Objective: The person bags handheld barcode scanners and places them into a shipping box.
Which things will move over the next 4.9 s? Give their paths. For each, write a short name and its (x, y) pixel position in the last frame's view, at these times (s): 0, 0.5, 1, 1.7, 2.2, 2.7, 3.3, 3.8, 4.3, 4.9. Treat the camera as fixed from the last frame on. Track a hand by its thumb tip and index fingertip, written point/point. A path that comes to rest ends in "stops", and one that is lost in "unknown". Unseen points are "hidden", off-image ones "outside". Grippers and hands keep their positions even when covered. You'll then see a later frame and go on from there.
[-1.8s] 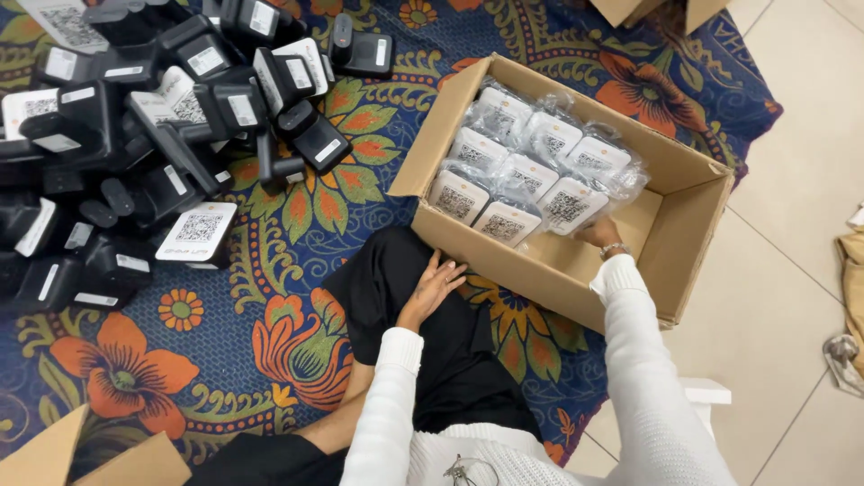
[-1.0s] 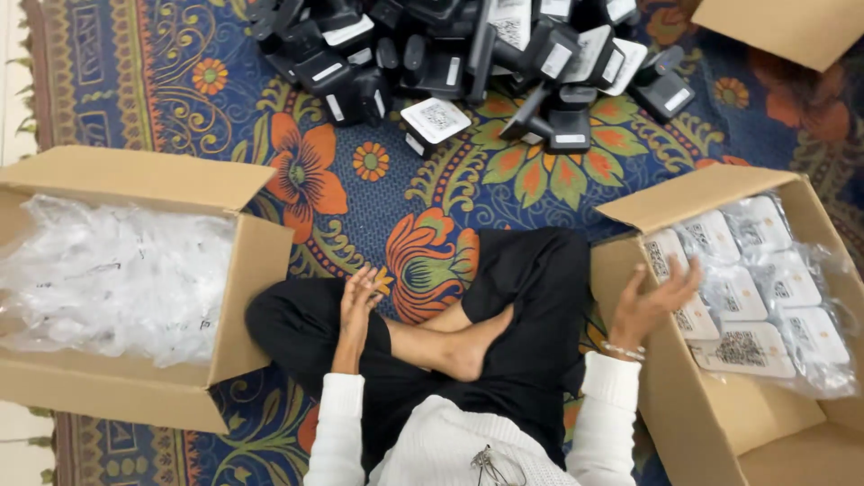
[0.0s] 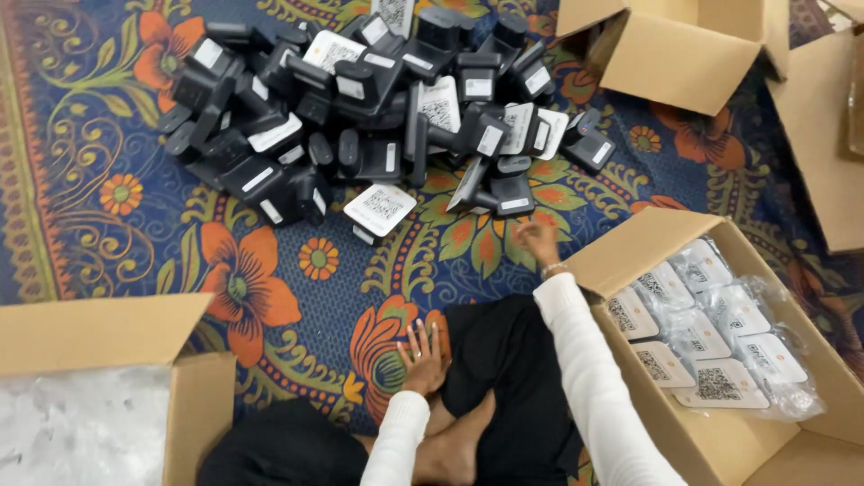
black scanner with white QR-code face: (589, 146) (584, 137) (595, 147) (591, 179) (515, 247) (428, 343) (444, 340) (422, 358) stops
left hand: (452, 358)/(432, 323) (452, 363)/(432, 329) (456, 360)/(435, 326) (450, 354)/(436, 324) (453, 343)/(435, 322) (421, 342)/(407, 320) (433, 328)/(398, 308) (202, 406)/(191, 389) (109, 434)/(111, 433) (192, 417)/(177, 424)
right hand: (522, 231)/(518, 228) (580, 118)/(592, 99) (585, 134)/(591, 120) (576, 164)/(586, 146) (530, 250)/(536, 228) (466, 349)/(451, 332) (465, 329)/(472, 309) (339, 466)/(328, 445) (320, 449)/(306, 436) (317, 455)/(302, 441)

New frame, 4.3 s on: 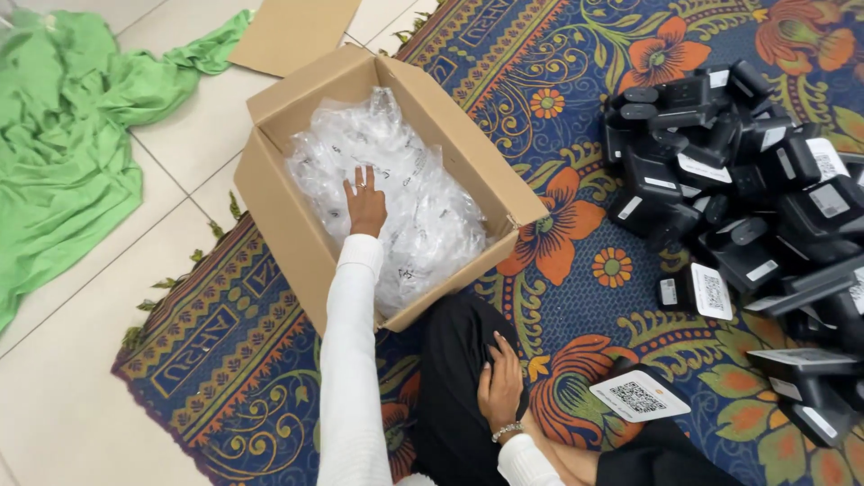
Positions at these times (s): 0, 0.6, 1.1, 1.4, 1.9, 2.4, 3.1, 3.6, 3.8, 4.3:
clear plastic bag: hidden (488, 199) (647, 370) (639, 422) (613, 461) outside outside outside outside outside
left hand: (378, 202)/(376, 202) (512, 263)/(517, 259) (635, 370)/(631, 314) (651, 413)/(656, 385) (654, 481)/(659, 466) outside outside/(678, 484) outside (632, 467)/(641, 461) outside/(734, 454)
right hand: (490, 363)/(493, 345) (484, 363)/(487, 345) (671, 458)/(674, 393) (654, 460)/(676, 449) outside/(690, 483) outside outside outside outside (717, 462)/(720, 460)

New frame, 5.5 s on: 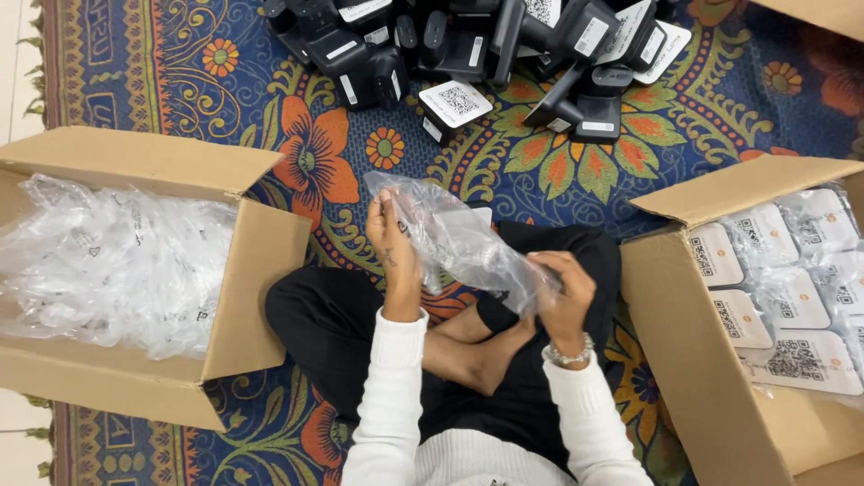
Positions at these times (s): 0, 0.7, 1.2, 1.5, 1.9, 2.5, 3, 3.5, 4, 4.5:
clear plastic bag: (459, 243) (479, 214) (463, 204) (460, 203) (473, 217) (446, 214) (429, 213) (436, 213) (426, 194) (373, 217)
left hand: (377, 197)/(393, 195) (393, 198)/(386, 197) (395, 199)/(389, 181) (392, 197)/(383, 180) (391, 201)/(382, 177) (365, 204)/(357, 182) (341, 217)/(342, 186) (347, 216)/(351, 183) (386, 207)/(370, 189) (417, 221)/(411, 211)
right hand: (533, 264)/(536, 256) (577, 171)/(587, 174) (526, 237)/(527, 229) (528, 231)/(532, 225) (562, 255)/(561, 251) (536, 245)/(538, 251) (536, 219)/(540, 227) (504, 243)/(510, 231) (478, 252)/(484, 236) (440, 260)/(435, 247)

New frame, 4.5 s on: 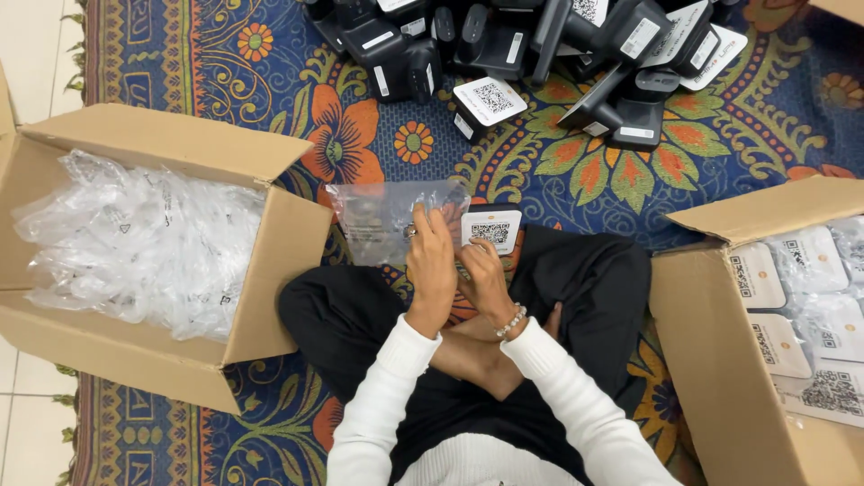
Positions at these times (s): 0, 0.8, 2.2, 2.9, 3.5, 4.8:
black scanner with white QR-code face: (490, 231) (535, 250) (500, 257) (474, 246) (471, 255) (480, 224)
clear plastic bag: (394, 221) (385, 186) (432, 215) (473, 240) (476, 261) (480, 229)
left hand: (438, 229)/(433, 218) (436, 232)/(433, 203) (471, 260)/(477, 215) (518, 324)/(548, 267) (519, 315)/(529, 298) (438, 227)/(427, 214)
right hand: (458, 269)/(455, 255) (559, 233)/(563, 217) (527, 261)/(535, 245) (507, 279)/(509, 257) (473, 274)/(493, 240) (533, 228)/(543, 214)

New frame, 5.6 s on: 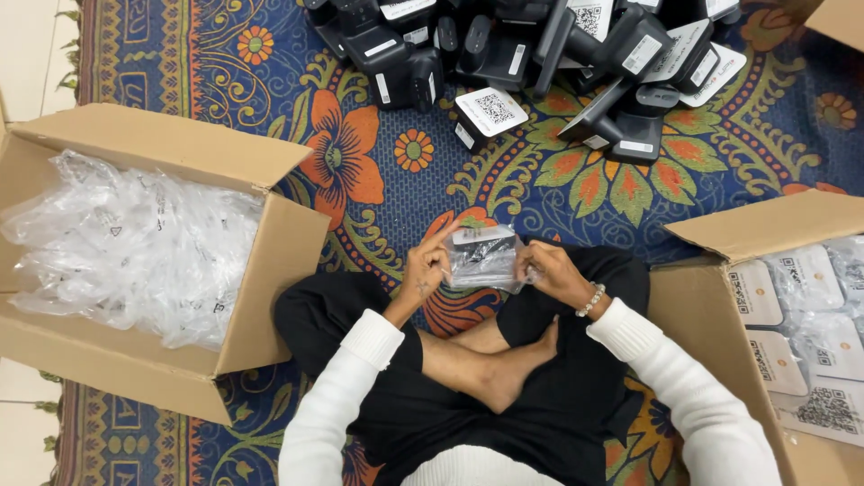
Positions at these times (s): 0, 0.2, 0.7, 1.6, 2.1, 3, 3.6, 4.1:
black scanner with white QR-code face: (482, 252) (481, 253) (483, 249) (509, 236) (857, 434) (780, 397) (790, 407) (774, 403)
clear plastic bag: (482, 258) (481, 260) (480, 251) (505, 230) (855, 429) (779, 397) (789, 407) (774, 404)
left hand: (442, 269)/(456, 224) (449, 272)/(476, 239) (453, 267)/(465, 235) (501, 271)/(485, 243) (692, 394)/(716, 348) (637, 388)/(663, 368) (636, 386)/(659, 369) (611, 357)/(628, 336)
right hand: (525, 270)/(522, 263) (524, 277)/(512, 268) (519, 268)/(503, 239) (528, 267)/(549, 252) outside (773, 374)/(825, 369) (761, 341)/(799, 342) (793, 318)/(826, 322)

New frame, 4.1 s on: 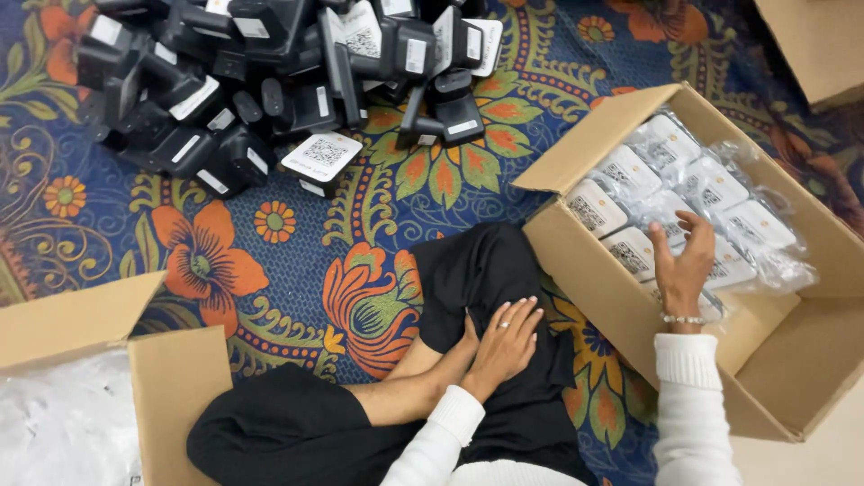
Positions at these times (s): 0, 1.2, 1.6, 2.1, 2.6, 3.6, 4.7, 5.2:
black scanner with white QR-code face: (456, 42) (446, 48) (454, 116) (412, 179) (354, 260) (345, 268) stops
clear plastic bag: hidden hidden hidden hidden hidden (131, 457) (392, 273) (392, 275)
left hand: (534, 335)/(537, 309) (470, 314)/(428, 274) (467, 313)/(425, 269) (461, 309)/(417, 271) (448, 330)/(434, 299) (116, 458)/(111, 460) (425, 324)/(419, 318) (338, 351)/(337, 350)
right hand: (647, 228)/(672, 218) (441, 50)/(455, 16) (460, 110)/(478, 100) (435, 192)/(442, 179) (394, 265)/(389, 237) (411, 252)/(411, 237) (433, 243)/(414, 256) (436, 242)/(427, 237)

